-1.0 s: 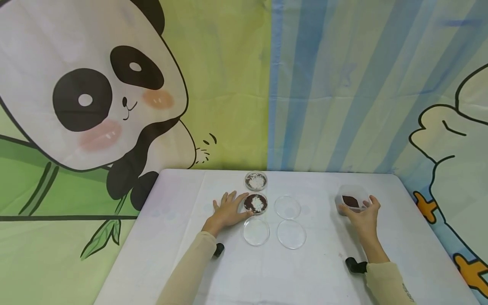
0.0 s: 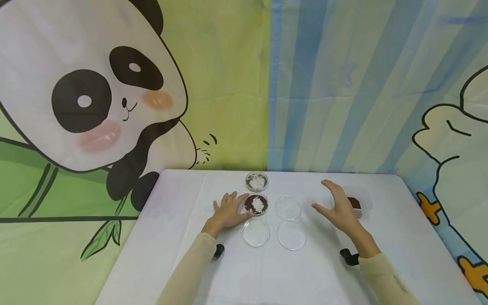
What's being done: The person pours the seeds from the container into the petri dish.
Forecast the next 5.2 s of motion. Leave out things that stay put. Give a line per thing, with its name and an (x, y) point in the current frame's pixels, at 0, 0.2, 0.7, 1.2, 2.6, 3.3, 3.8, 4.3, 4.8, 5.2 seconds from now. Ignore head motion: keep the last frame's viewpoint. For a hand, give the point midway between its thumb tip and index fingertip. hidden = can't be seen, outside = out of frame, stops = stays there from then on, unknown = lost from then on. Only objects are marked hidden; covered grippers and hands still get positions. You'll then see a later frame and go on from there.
clear petri dish lid: (288, 208) (288, 208) (288, 208) (288, 208) (284, 207) (283, 207) (280, 202) (270, 199) (257, 201) (255, 201)
right hand: (317, 195) (308, 200) (299, 208) (293, 210) (285, 206) (283, 205) (275, 201) (263, 198) (254, 198) (249, 199)

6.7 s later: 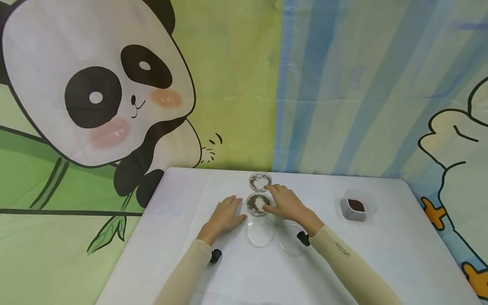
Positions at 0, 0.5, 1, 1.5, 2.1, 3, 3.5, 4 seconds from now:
clear plastic seed container: (357, 205) (357, 205) (357, 205) (358, 205) (358, 204) (352, 205) (339, 203) (321, 205)
left hand: (242, 208) (245, 221) (248, 231) (251, 231) (252, 232) unknown
right hand: (262, 198) (295, 208) (332, 213) (364, 205) (363, 207) (357, 205) (343, 203) (323, 206)

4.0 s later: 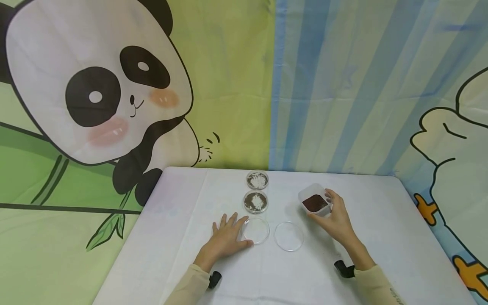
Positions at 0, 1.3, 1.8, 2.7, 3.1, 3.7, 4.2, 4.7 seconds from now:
clear plastic seed container: (315, 202) (285, 214) (277, 216) (273, 215) stops
right hand: (317, 203) (281, 215) (273, 218) (268, 222) stops

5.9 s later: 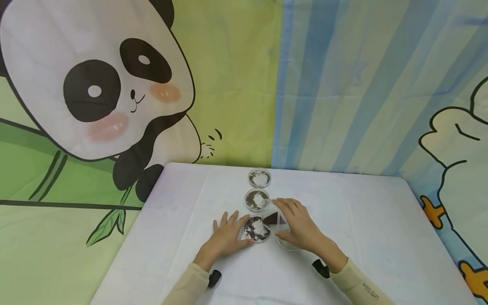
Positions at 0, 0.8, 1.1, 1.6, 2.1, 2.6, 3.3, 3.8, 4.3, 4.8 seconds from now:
clear plastic seed container: (276, 218) (310, 211) (318, 210) (336, 204) (355, 204) stops
right hand: (273, 219) (316, 214) (326, 213) (346, 208) (363, 205) (366, 206) (366, 204) (354, 197) (322, 210) (299, 234)

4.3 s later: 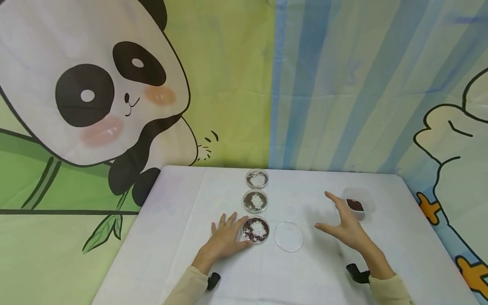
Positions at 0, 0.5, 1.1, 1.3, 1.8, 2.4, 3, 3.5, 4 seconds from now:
clear petri dish lid: (289, 236) (289, 236) (287, 236) (285, 235) (284, 233) (279, 229) (262, 227) (255, 228) (255, 230)
right hand: (320, 210) (297, 234) (290, 237) (289, 236) (285, 233) (273, 228) (257, 225) (249, 226) (247, 228)

